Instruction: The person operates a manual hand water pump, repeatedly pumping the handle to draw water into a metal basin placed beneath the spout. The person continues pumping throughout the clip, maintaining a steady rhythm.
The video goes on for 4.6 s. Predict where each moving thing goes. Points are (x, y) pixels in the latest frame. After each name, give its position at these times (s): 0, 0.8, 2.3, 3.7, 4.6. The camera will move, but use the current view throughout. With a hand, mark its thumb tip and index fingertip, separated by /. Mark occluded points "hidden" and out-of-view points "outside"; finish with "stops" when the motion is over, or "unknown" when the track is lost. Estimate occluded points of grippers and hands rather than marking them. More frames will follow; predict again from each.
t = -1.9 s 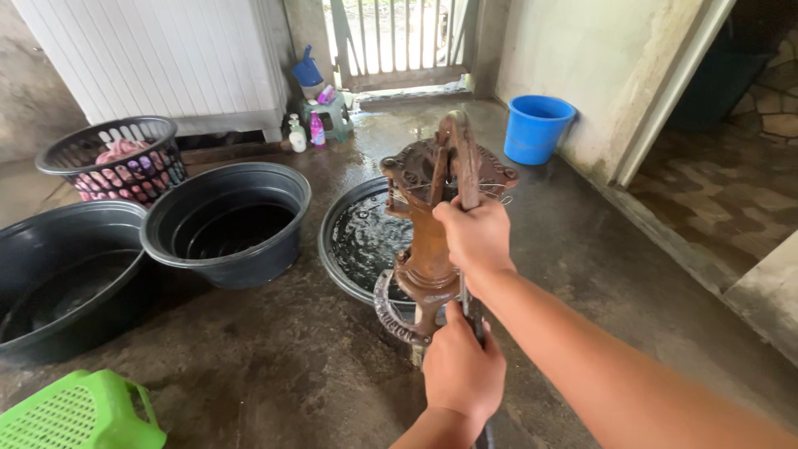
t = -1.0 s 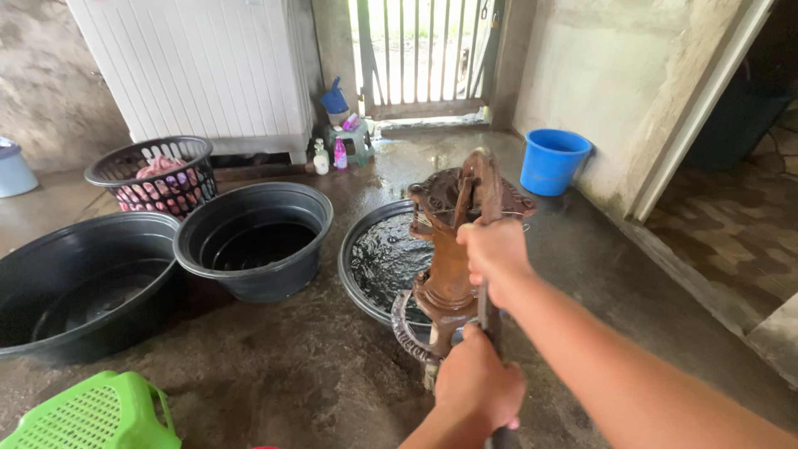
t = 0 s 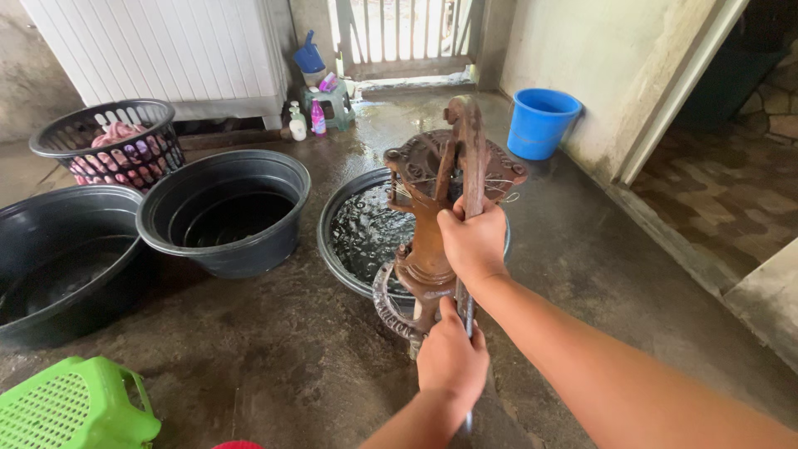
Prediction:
long metal pump handle: (466, 299) (483, 300) (488, 289) (481, 306) (479, 297)
left hand: (474, 326)/(452, 312) (502, 359)/(481, 344) (527, 360)/(502, 345) (510, 352)/(478, 350) (494, 341)/(475, 331)

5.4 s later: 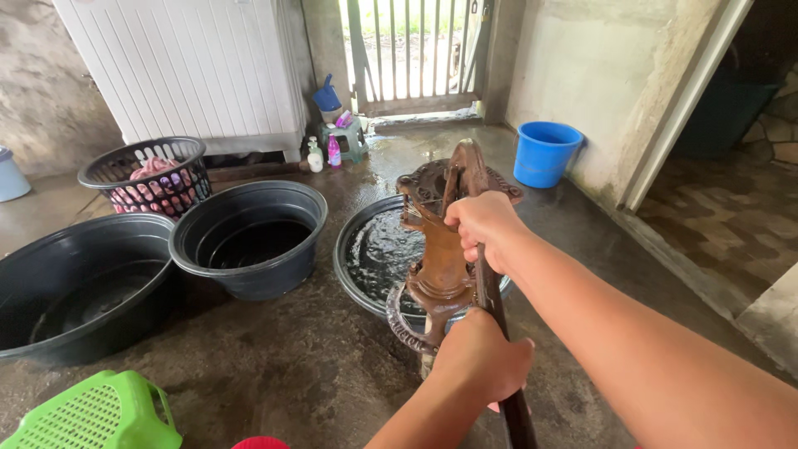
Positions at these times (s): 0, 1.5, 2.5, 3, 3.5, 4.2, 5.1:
long metal pump handle: (487, 284) (478, 289) (465, 294) (485, 288) (485, 286) (471, 295) (484, 292)
left hand: (522, 347)/(493, 354) (505, 343)/(487, 348) (472, 335)/(454, 327) (515, 345)/(492, 347) (512, 281)/(489, 280) (484, 301)/(471, 305) (499, 293)/(489, 291)

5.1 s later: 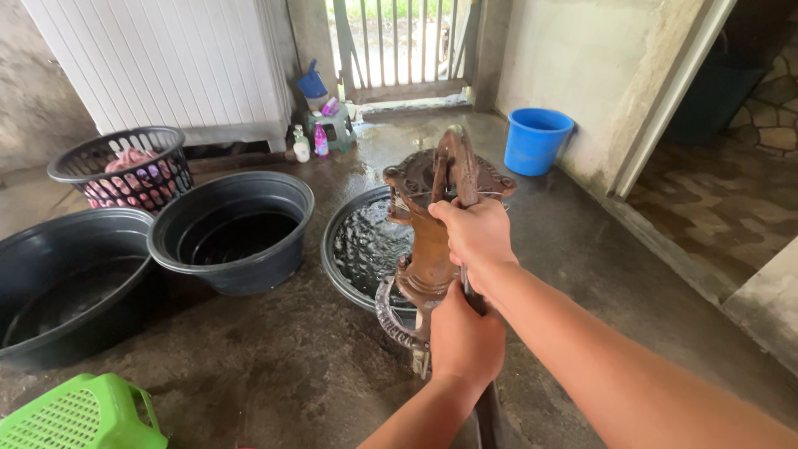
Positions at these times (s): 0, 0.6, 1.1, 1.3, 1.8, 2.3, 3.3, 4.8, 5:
long metal pump handle: (474, 296) (468, 296) (486, 288) (477, 291) (472, 299) (463, 296) (474, 273) stops
left hand: (490, 297)/(479, 294) (489, 299)/(476, 293) (518, 315)/(502, 319) (493, 310)/(480, 302) (482, 301)/(468, 293) (477, 301)/(460, 289) (501, 265)/(476, 260) (501, 259)/(475, 263) (499, 267)/(477, 268)
right hand: (434, 206)/(455, 222) (443, 223)/(453, 230) (435, 214)/(444, 222) (439, 211)/(448, 221) (435, 208)/(456, 222) (440, 223)/(451, 229) (435, 190)/(451, 205) stops

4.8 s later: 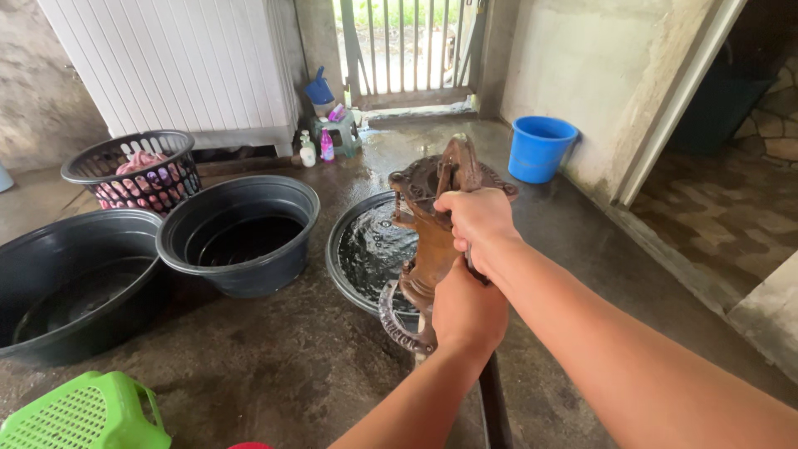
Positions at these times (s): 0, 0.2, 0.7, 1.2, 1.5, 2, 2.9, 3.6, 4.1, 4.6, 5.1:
left hand: (506, 263)/(481, 267) (505, 271)/(483, 272) (490, 284)/(469, 272) (487, 282)/(482, 290) (498, 283)/(489, 291) (501, 274)/(481, 271) (495, 303)/(487, 304) (504, 266)/(479, 261) (488, 269)/(472, 263) (490, 272)/(483, 293) (500, 269)/(478, 272)
right hand: (440, 204)/(453, 211) (439, 198)/(454, 214) (445, 218)/(457, 227) (444, 214)/(455, 217) (443, 206)/(455, 209) (442, 198)/(456, 211) (443, 218)/(454, 223) (441, 197)/(459, 212) (440, 211)/(458, 225) (445, 220)/(451, 219) (439, 208)/(453, 212)

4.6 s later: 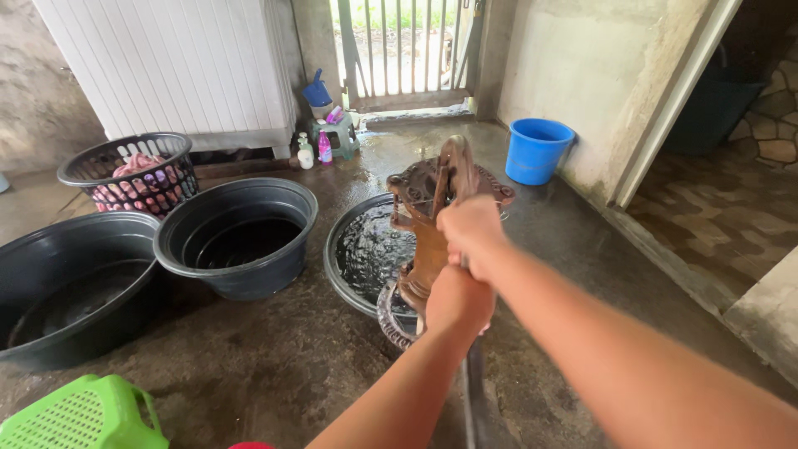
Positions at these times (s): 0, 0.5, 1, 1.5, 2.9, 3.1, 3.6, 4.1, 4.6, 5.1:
left hand: (486, 275)/(480, 295) (496, 272)/(475, 275) (489, 270)/(470, 261) (483, 273)/(473, 273) (489, 274)/(471, 265) (485, 270)/(470, 271) (485, 275)/(485, 295) (501, 269)/(478, 268) (493, 274)/(470, 266) (480, 279)/(461, 280)

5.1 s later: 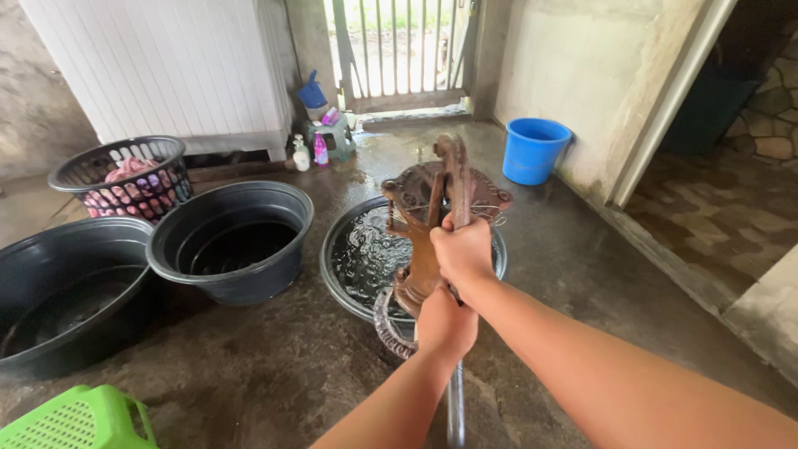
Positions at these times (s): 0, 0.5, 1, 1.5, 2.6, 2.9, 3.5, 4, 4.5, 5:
long metal pump handle: (459, 299) (469, 282) (467, 291) (460, 302) (471, 295) (470, 298) (448, 301) (459, 292) (466, 296) (464, 301)
left hand: (475, 289)/(455, 289) (494, 275)/(487, 291) (493, 275)/(469, 272) (481, 276)/(458, 269) (498, 282)/(469, 277) (493, 283)/(468, 272) (472, 287)/(456, 279) (480, 311)/(471, 317) (487, 303)/(467, 301) (475, 305)/(456, 291)
right hand: (438, 235)/(447, 237) (422, 211)/(434, 218) (427, 191)/(450, 214) (426, 210)/(442, 232) (428, 212)/(441, 220) (431, 212)/(442, 225) (423, 233)/(440, 239) (424, 222)/(436, 222) (427, 218)/(439, 225) (430, 214)/(446, 232)

